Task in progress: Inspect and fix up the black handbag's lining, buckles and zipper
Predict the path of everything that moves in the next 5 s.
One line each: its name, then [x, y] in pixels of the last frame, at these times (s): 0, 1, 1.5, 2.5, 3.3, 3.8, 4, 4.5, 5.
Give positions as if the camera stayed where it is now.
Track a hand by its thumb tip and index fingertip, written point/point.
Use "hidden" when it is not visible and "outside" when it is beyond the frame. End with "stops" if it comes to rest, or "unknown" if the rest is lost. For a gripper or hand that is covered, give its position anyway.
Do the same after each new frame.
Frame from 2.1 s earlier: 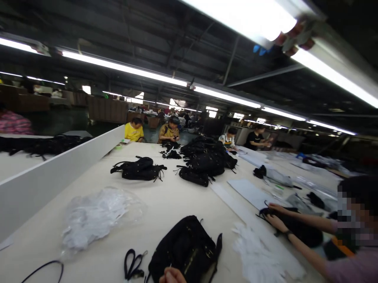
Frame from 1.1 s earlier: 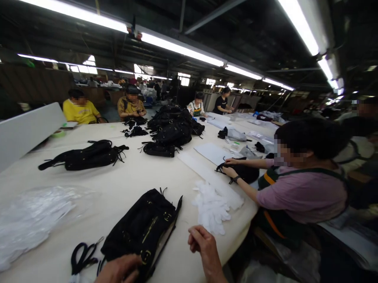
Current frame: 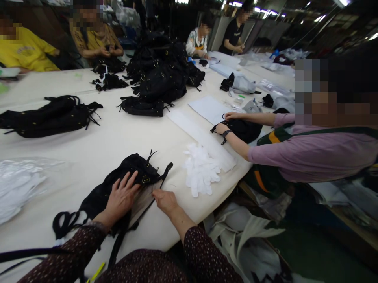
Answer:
left hand: [131, 192]/[140, 185] [148, 188]/[146, 182] [145, 186]/[145, 182] [136, 185]/[136, 185] [140, 184]/[140, 185] [140, 186]/[141, 186] [140, 187]/[142, 186] [136, 187]/[138, 188] [138, 198]/[142, 197]
right hand: [156, 195]/[153, 196] [154, 192]/[153, 193] [154, 192]/[152, 193] [146, 181]/[143, 181] [147, 186]/[146, 185] [148, 188]/[147, 188] [148, 187]/[148, 187] [145, 187]/[143, 187] [146, 187]/[143, 186]

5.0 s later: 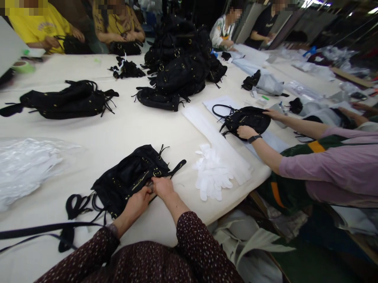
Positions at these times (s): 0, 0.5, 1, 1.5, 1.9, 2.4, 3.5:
black handbag with gold buckles: [130, 178] [131, 176] [133, 175] [138, 176] [138, 173] [136, 177] [135, 181]
left hand: [147, 194]/[151, 193] [150, 186]/[148, 184] [151, 184]/[149, 182] [151, 186]/[150, 184] [151, 185]/[149, 183] [146, 188]/[146, 190] [147, 194]/[148, 196]
right hand: [155, 184]/[152, 182] [155, 183]/[153, 182] [156, 183]/[154, 182] [156, 187]/[154, 185] [159, 190]/[152, 185] [158, 190]/[155, 189] [157, 190]/[155, 191]

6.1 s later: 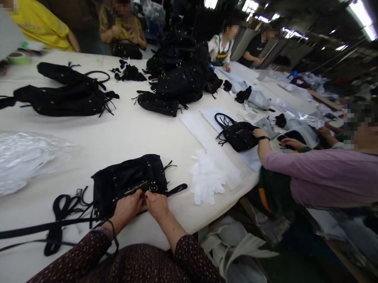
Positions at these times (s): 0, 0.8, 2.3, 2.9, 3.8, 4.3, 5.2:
bundled black shoulder strap: [59, 221] [59, 221] [33, 218] [4, 213] [31, 247] outside outside
left hand: [141, 197]/[140, 197] [139, 201]/[139, 203] [54, 221]/[55, 216] [39, 211]/[39, 207] [109, 224]/[118, 206] [121, 199]/[122, 198] [130, 206]/[132, 207]
right hand: [142, 203]/[145, 195] [161, 212]/[157, 209] [135, 210]/[135, 212] [135, 209]/[135, 210] [140, 208]/[137, 209] [139, 206]/[138, 206] [137, 208]/[138, 210]

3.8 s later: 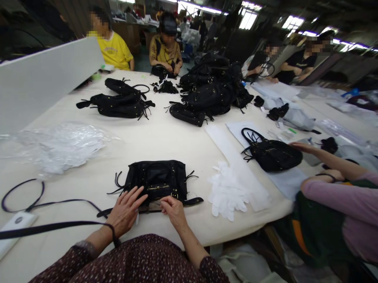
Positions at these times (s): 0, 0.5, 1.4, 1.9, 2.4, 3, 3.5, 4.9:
bundled black shoulder strap: [128, 205] [149, 223] stops
left hand: [137, 208]/[147, 195] [149, 189]/[150, 190] [155, 198]/[156, 200] [157, 200]/[159, 197] [157, 201]/[158, 202] [158, 198]/[158, 200] [168, 194]/[166, 196] [169, 198]/[166, 199]
right hand: [163, 202]/[160, 202] [163, 200]/[161, 200] [160, 202]/[160, 203] [160, 204]/[161, 205] [161, 204]/[160, 204] [172, 202]/[169, 201] stops

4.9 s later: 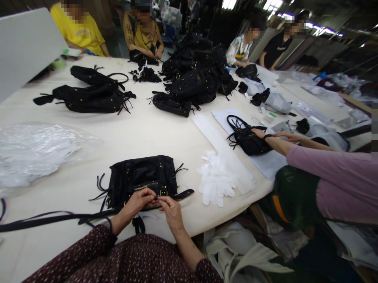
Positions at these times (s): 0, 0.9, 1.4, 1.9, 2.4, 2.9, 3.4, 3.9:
left hand: [157, 196]/[155, 196] [156, 197]/[154, 197] [155, 197]/[153, 198] [154, 197]/[154, 200] [153, 199]/[153, 203] [153, 199]/[153, 202] [153, 199]/[152, 203] [146, 201]/[149, 202]
right hand: [161, 200]/[158, 198] [160, 195]/[157, 193] [159, 195]/[160, 194] [160, 196]/[159, 196] [159, 198]/[158, 198] [158, 198]/[157, 199] [157, 199]/[155, 200] [165, 209]/[162, 207]

